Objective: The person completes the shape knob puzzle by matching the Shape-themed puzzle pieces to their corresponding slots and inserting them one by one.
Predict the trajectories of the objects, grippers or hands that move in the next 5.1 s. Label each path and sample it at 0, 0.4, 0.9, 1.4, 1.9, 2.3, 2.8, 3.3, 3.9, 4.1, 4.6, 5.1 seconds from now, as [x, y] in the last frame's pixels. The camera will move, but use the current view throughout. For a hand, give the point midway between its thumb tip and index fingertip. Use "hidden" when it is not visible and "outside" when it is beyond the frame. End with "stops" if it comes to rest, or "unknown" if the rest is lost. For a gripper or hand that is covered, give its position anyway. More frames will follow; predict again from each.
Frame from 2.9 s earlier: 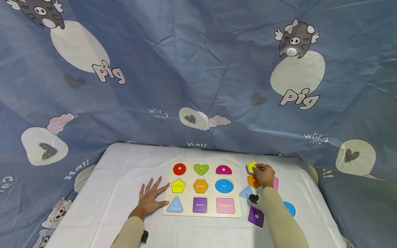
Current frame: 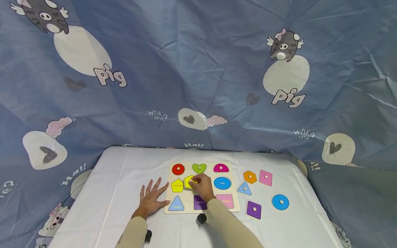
yellow pentagon puzzle piece: [190, 182] [183, 183] [180, 185] stops
right hand: [186, 181] [180, 183] [176, 185] [173, 184] [173, 184] [178, 184] [204, 178] [232, 173] [246, 176] stops

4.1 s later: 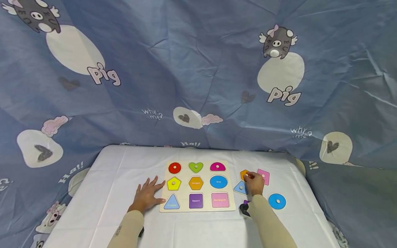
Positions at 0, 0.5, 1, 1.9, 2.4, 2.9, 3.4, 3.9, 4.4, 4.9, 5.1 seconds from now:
orange hexagon puzzle piece: [246, 176] [246, 176] [246, 175] [236, 176] [224, 177] [216, 178] [208, 179] [201, 180] [198, 181] stops
right hand: [242, 175] [243, 175] [244, 176] [233, 176] [222, 178] [212, 178] [204, 179] [198, 180] [194, 181] stops

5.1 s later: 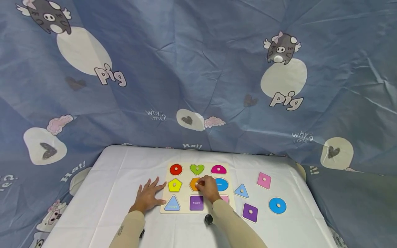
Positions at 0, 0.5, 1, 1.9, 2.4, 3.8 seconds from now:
right hand: [192, 185] [192, 185] [192, 185] [215, 182] [236, 184] [274, 204]

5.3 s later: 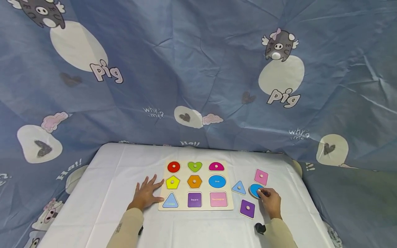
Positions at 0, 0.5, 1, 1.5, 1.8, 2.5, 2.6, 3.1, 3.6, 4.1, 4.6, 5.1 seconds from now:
blue oval puzzle piece: [258, 191] [243, 184] [228, 178] [219, 178] stops
right hand: [255, 190] [239, 184] [225, 178] [215, 178] [213, 179] [212, 181] [212, 181] [212, 181] [222, 179] [235, 186] stops

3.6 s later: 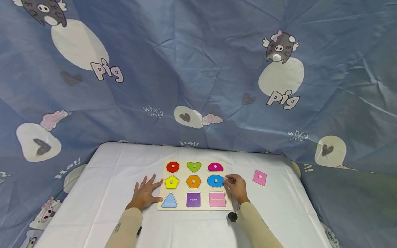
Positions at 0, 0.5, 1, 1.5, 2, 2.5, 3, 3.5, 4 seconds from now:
light blue triangle puzzle piece: [238, 188] [237, 187] [238, 187] [237, 188] [228, 189] [210, 190] [196, 191] [182, 194] [174, 197]
right hand: [221, 179] [234, 186] [234, 188] [233, 187] [223, 189] [205, 190] [191, 191] [177, 194] [170, 196]

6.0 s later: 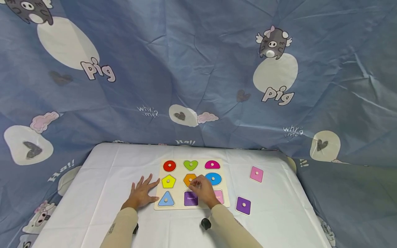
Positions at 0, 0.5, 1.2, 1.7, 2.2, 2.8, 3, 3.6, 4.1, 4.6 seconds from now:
purple square puzzle piece: [244, 205] [244, 205] [244, 205] [244, 205] [245, 207] [244, 206] [244, 207] [237, 202] [229, 196] [208, 195]
right hand: [186, 185] [215, 182] [235, 191] [237, 202] [239, 206] [240, 206] [240, 206] [233, 201] [225, 195] [203, 195]

